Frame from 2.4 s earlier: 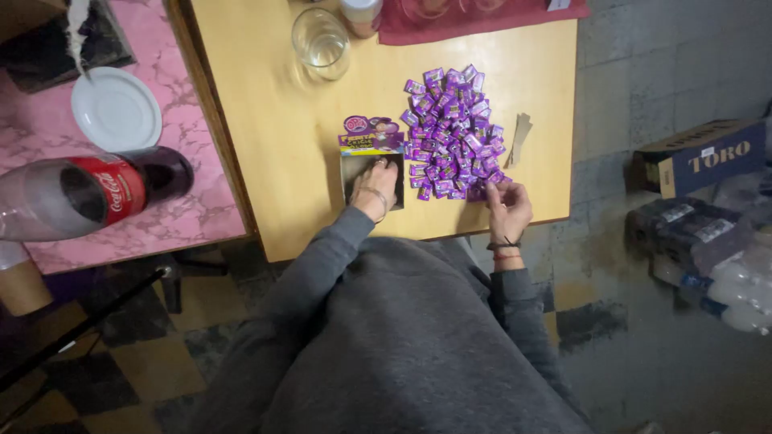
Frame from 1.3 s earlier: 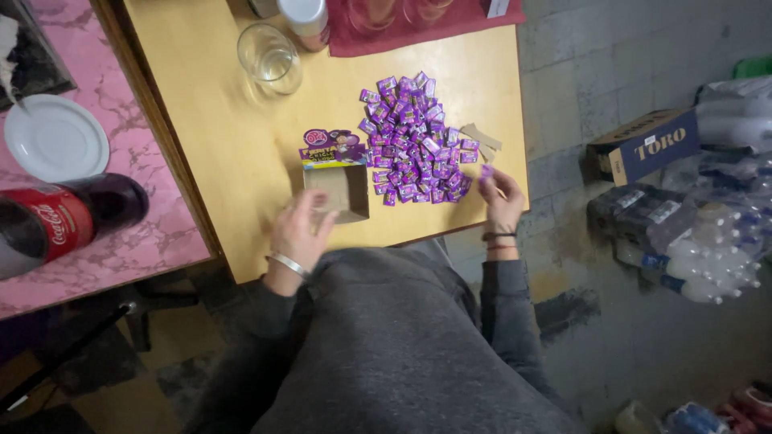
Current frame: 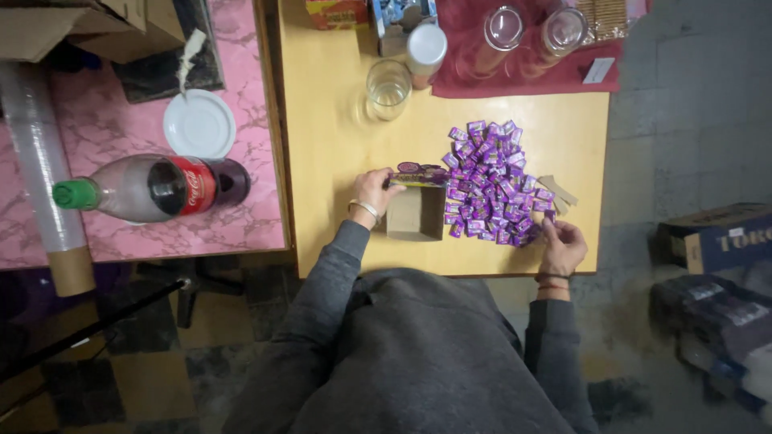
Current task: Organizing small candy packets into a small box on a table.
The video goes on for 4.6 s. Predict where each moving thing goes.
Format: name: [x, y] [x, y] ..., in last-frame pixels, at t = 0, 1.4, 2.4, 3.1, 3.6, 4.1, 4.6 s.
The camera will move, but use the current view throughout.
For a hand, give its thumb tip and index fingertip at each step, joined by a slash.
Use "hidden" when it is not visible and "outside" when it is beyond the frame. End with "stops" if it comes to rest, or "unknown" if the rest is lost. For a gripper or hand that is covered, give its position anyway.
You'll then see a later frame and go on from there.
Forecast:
purple candy packet: [539, 218] hidden [400, 189] stops
purple candy packet: hidden hidden [516, 239] [456, 209] [414, 188] stops
purple candy packet: hidden hidden hidden hidden hidden [530, 237] [415, 214]
left hand: [405, 187]/[393, 176] [397, 186]/[395, 178] [395, 186]/[393, 180] [394, 183]/[390, 180] [394, 186]/[392, 178] [394, 185]/[392, 176] [399, 212]/[387, 205]
right hand: [546, 219]/[551, 223] [409, 205]/[406, 197] [511, 240]/[528, 235] [413, 195]/[413, 183] [453, 214]/[444, 203] [524, 235]/[547, 232] [423, 214]/[426, 208]

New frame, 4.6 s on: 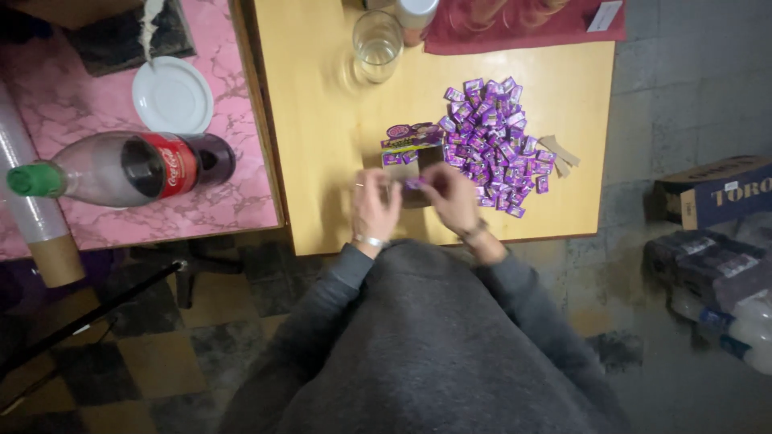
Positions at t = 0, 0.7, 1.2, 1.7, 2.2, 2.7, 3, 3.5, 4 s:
purple candy packet: hidden [512, 211] [512, 211] [511, 211] [494, 206] [436, 164] hidden hidden hidden
left hand: [397, 184]/[385, 176] [393, 191]/[384, 169] [393, 191]/[384, 172] [391, 192]/[385, 175] [411, 196]/[406, 193] [437, 167]/[439, 170] [433, 168]/[429, 170] [430, 174]/[427, 162] [432, 207]/[430, 202]
right hand: [422, 185]/[426, 178] [408, 166]/[427, 152] [410, 171]/[436, 155] [510, 220]/[523, 212] [491, 214]/[501, 210] [462, 198]/[468, 196] [465, 209]/[470, 209] [478, 202]/[486, 193] [479, 202]/[480, 187]

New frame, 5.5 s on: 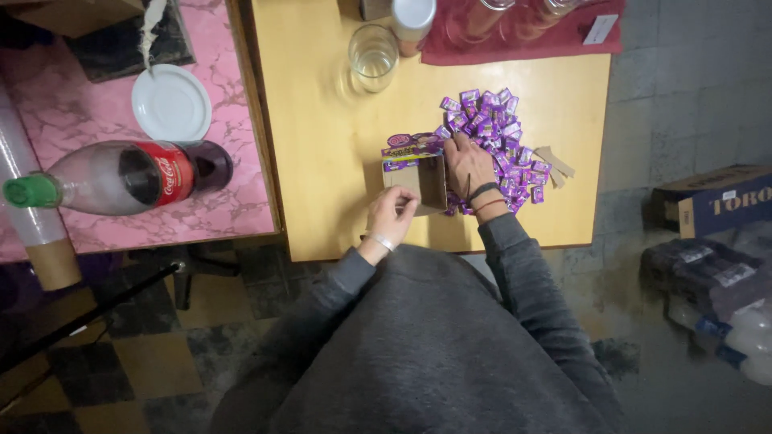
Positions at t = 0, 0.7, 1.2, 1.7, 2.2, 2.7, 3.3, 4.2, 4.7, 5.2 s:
purple candy packet: hidden [461, 182] [424, 184] hidden hidden hidden hidden hidden hidden hidden
purple candy packet: hidden hidden hidden hidden [451, 205] [411, 174] [406, 169] hidden hidden hidden
left hand: [415, 200]/[411, 198] [433, 205]/[435, 187] [422, 186]/[418, 187] [416, 173]/[414, 173] [442, 210]/[438, 202] [417, 176]/[417, 174] [407, 177]/[403, 175] [386, 203]/[378, 176] stops
right hand: [453, 158]/[450, 148] [463, 186]/[463, 176] [470, 205]/[471, 200] [446, 217]/[457, 202] [443, 221]/[459, 197] [470, 197]/[473, 191] [459, 167]/[462, 159] [396, 185]/[394, 174] [456, 165]/[467, 159] [444, 172]/[456, 170]

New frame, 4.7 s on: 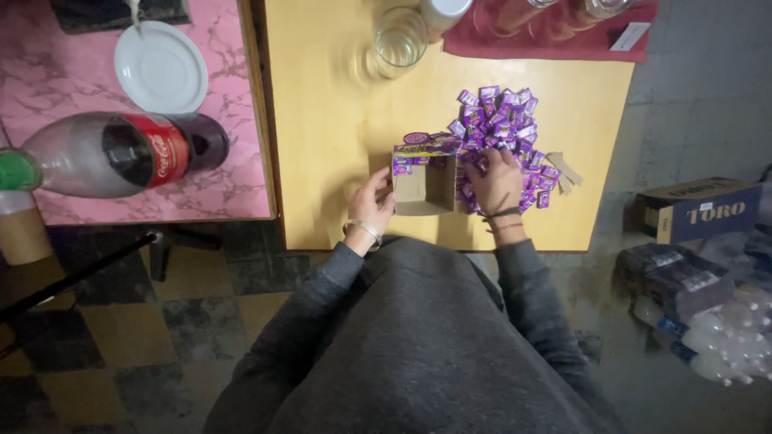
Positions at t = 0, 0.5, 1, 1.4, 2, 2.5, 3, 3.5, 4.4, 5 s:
purple candy packet: hidden [462, 174] [436, 169] [420, 167] [420, 168] [420, 168] [420, 168] [420, 168] hidden hidden
right hand: [471, 162]/[483, 157] [462, 171]/[475, 169] [421, 175]/[437, 163] [418, 187]/[420, 176] [484, 184]/[486, 175] [450, 190]/[455, 176] [419, 172]/[418, 164] [479, 192]/[491, 180] [392, 180]/[413, 156] [394, 189]/[396, 181]

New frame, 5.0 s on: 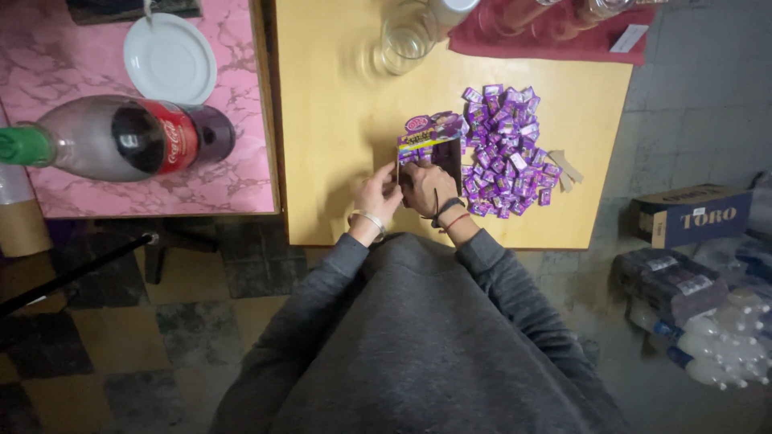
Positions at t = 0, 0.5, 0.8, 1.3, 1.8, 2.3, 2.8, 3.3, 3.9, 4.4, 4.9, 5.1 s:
purple candy packet: hidden [506, 184] [513, 182] [461, 177] [408, 171] stops
purple candy packet: hidden hidden hidden hidden hidden hidden hidden [480, 206] [428, 166] [427, 162] stops
right hand: [401, 182]/[402, 175] [498, 186]/[515, 182] [502, 183]/[509, 182] [403, 178]/[410, 166] [423, 182]/[425, 178] [426, 169]/[426, 162] [433, 172]/[434, 167] [481, 222]/[486, 203] [428, 180]/[428, 178] [432, 171]/[431, 165] [424, 177]/[427, 181] [425, 175]/[426, 175]

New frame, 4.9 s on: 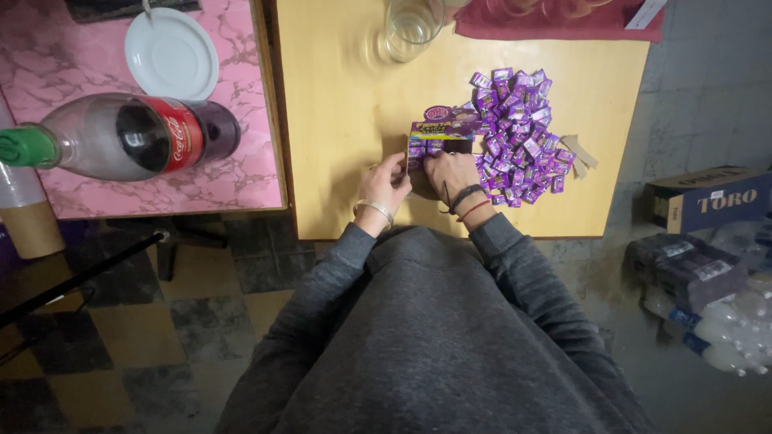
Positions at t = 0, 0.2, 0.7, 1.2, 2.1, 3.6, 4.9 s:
purple candy packet: hidden hidden hidden [543, 159] hidden hidden [417, 153]
right hand: [433, 168]/[436, 172] [433, 166]/[434, 166] [433, 169]/[430, 161] [533, 154]/[544, 145] [412, 170]/[418, 162] [431, 165]/[430, 157] [523, 150]/[531, 148]

